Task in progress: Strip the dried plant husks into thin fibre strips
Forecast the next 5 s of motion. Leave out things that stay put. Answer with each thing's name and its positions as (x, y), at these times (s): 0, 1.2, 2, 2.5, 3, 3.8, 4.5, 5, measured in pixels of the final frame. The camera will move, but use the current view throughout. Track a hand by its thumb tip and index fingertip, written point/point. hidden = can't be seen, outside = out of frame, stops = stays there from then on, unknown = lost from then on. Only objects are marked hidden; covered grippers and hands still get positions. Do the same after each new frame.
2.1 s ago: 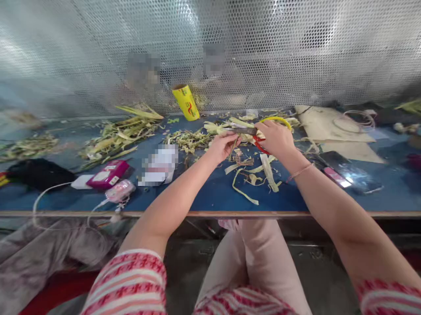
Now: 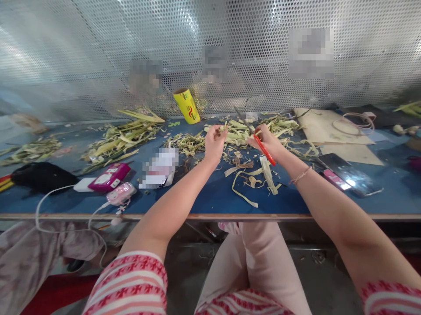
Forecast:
red and yellow handled scissors: (254, 134) (248, 140) (276, 123) (275, 125) (275, 128) (257, 135) stops
small folded husk bundle: (223, 129) (232, 132) (228, 130) (225, 129) (219, 131) (240, 138) stops
left hand: (229, 129)/(225, 128) (237, 133)/(231, 134) unknown
right hand: (242, 139)/(252, 134) (236, 141)/(250, 149) (253, 129)/(266, 124) (253, 132)/(266, 125) (269, 136)/(271, 129) (248, 137)/(254, 140) (254, 138)/(256, 141) (247, 139)/(254, 136)

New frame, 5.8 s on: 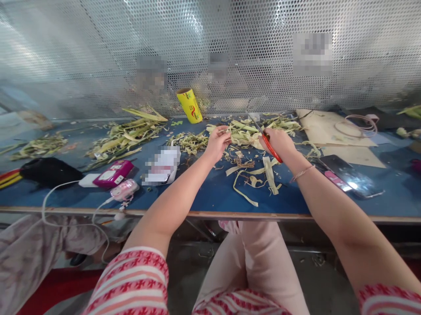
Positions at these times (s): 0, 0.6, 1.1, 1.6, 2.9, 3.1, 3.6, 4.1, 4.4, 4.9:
red and yellow handled scissors: (263, 135) (255, 139) (249, 144) (250, 143) (252, 141) (253, 141) (258, 135) (252, 141) stops
small folded husk bundle: (230, 131) (223, 126) (215, 122) (219, 123) (220, 121) (219, 121) stops
left hand: (231, 134)/(227, 129) (222, 123)/(218, 124) (212, 116)/(212, 114) (215, 118)/(214, 117) (217, 119)/(216, 114) (217, 119)/(215, 113) (216, 119)/(212, 110) stops
right hand: (259, 136)/(262, 137) (246, 143)/(256, 148) (242, 152)/(250, 153) (241, 147)/(250, 151) (245, 144)/(255, 150) (244, 143)/(257, 150) (248, 139)/(257, 145) (243, 144)/(254, 149) (243, 143)/(255, 149) (243, 144)/(257, 149)

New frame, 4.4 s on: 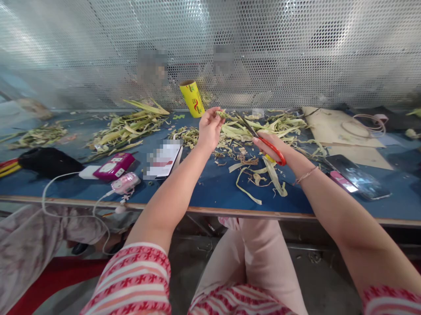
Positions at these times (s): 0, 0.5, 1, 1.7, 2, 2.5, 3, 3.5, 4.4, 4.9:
red and yellow handled scissors: (258, 136) (258, 138) (258, 139) (259, 142) (260, 143) (260, 142) (259, 142) (268, 139) (275, 150) (275, 150)
small folded husk bundle: (222, 115) (222, 114) (222, 114) (223, 115) (223, 116) (223, 116) (223, 116) (223, 117) (230, 119) (234, 122)
left hand: (219, 111)/(218, 105) (219, 111)/(218, 106) (219, 109)/(218, 104) (218, 107)/(219, 100) (220, 109)/(220, 102) (219, 111)/(220, 103) (218, 110)/(219, 104) (220, 111)/(220, 104) (237, 120)/(233, 110) (246, 123)/(239, 118)
right hand: (249, 139)/(260, 146) (249, 140)/(263, 145) (250, 145)/(258, 142) (251, 147)/(262, 149) (250, 148)/(261, 150) (251, 149)/(264, 149) (251, 149)/(260, 148) (265, 141)/(268, 134) (245, 138)/(249, 138) (246, 140)/(248, 141)

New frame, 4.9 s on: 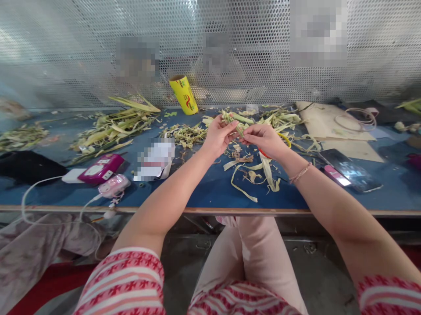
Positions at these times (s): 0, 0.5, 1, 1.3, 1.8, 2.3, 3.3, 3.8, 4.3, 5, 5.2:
red and yellow handled scissors: (270, 146) (270, 146) (270, 146) (270, 146) (270, 146) (270, 146) (270, 146) (286, 144) (305, 142) (293, 139) (293, 139)
small folded husk bundle: (227, 118) (227, 118) (237, 128) (211, 111) (241, 129) (244, 129) hidden hidden hidden hidden hidden
left hand: (239, 119)/(232, 114) (242, 121)/(231, 111) (247, 127)/(237, 119) (222, 112)/(209, 101) (247, 138)/(240, 127) (250, 140)/(241, 126) unknown
right hand: (240, 137)/(242, 138) (242, 140)/(244, 140) (248, 155)/(251, 157) (239, 156)/(242, 158) (248, 132)/(247, 127) (248, 126)/(250, 128) (256, 147)/(254, 139) (267, 136)/(260, 129) (284, 133)/(279, 128) (268, 130)/(264, 127) (268, 130)/(263, 128)

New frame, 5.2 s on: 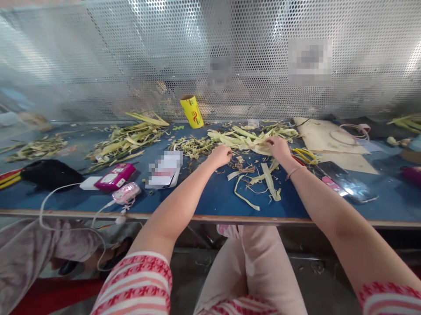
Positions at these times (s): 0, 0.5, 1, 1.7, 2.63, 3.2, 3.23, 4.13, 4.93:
long pale husk with frayed tail: hidden (230, 139) (230, 139) (232, 127) (262, 111) (267, 86) (268, 85) (261, 132) (258, 113)
left hand: (229, 154)/(232, 157) (229, 154)/(232, 158) (230, 155)/(233, 157) (230, 155)/(230, 158) (232, 154)/(233, 153) (241, 168)/(246, 163) (240, 167)/(245, 163) (226, 141)/(227, 143) (240, 150)/(243, 149)
right hand: (268, 143)/(264, 141) (284, 134)/(281, 125) (243, 145)/(237, 146) (246, 122)/(244, 125) (286, 75)/(287, 80) (314, 54)/(308, 57) (318, 52)/(313, 54) (277, 139)/(277, 138) (275, 131)/(276, 139)

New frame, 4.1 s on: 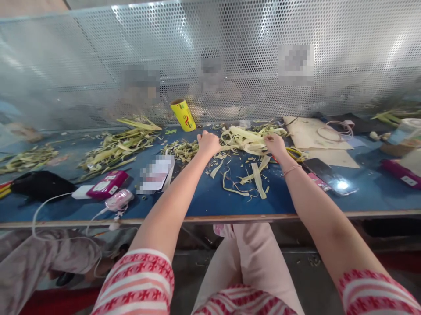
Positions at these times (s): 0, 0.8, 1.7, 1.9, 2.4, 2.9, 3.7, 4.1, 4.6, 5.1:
long pale husk with frayed tail: (247, 135) (241, 117) (206, 161) (204, 168) (206, 174) (212, 170) (212, 170) (212, 169) (210, 173) (211, 173)
tapered pale yellow husk: hidden hidden (249, 142) (249, 142) (250, 135) (224, 159) (234, 167) (236, 166) stops
left hand: (217, 144)/(219, 145) (231, 151)/(233, 150) (207, 135)/(215, 133) (218, 140)/(227, 141) (228, 148)/(237, 155) (219, 136)/(221, 137) (229, 143)/(226, 142) (227, 144)/(225, 144) (233, 145)/(231, 144) (231, 145)/(229, 143)
right hand: (265, 139)/(265, 139) (263, 132)/(264, 140) (236, 155)/(231, 150) (234, 154)/(229, 141) (250, 134)/(249, 140) unknown

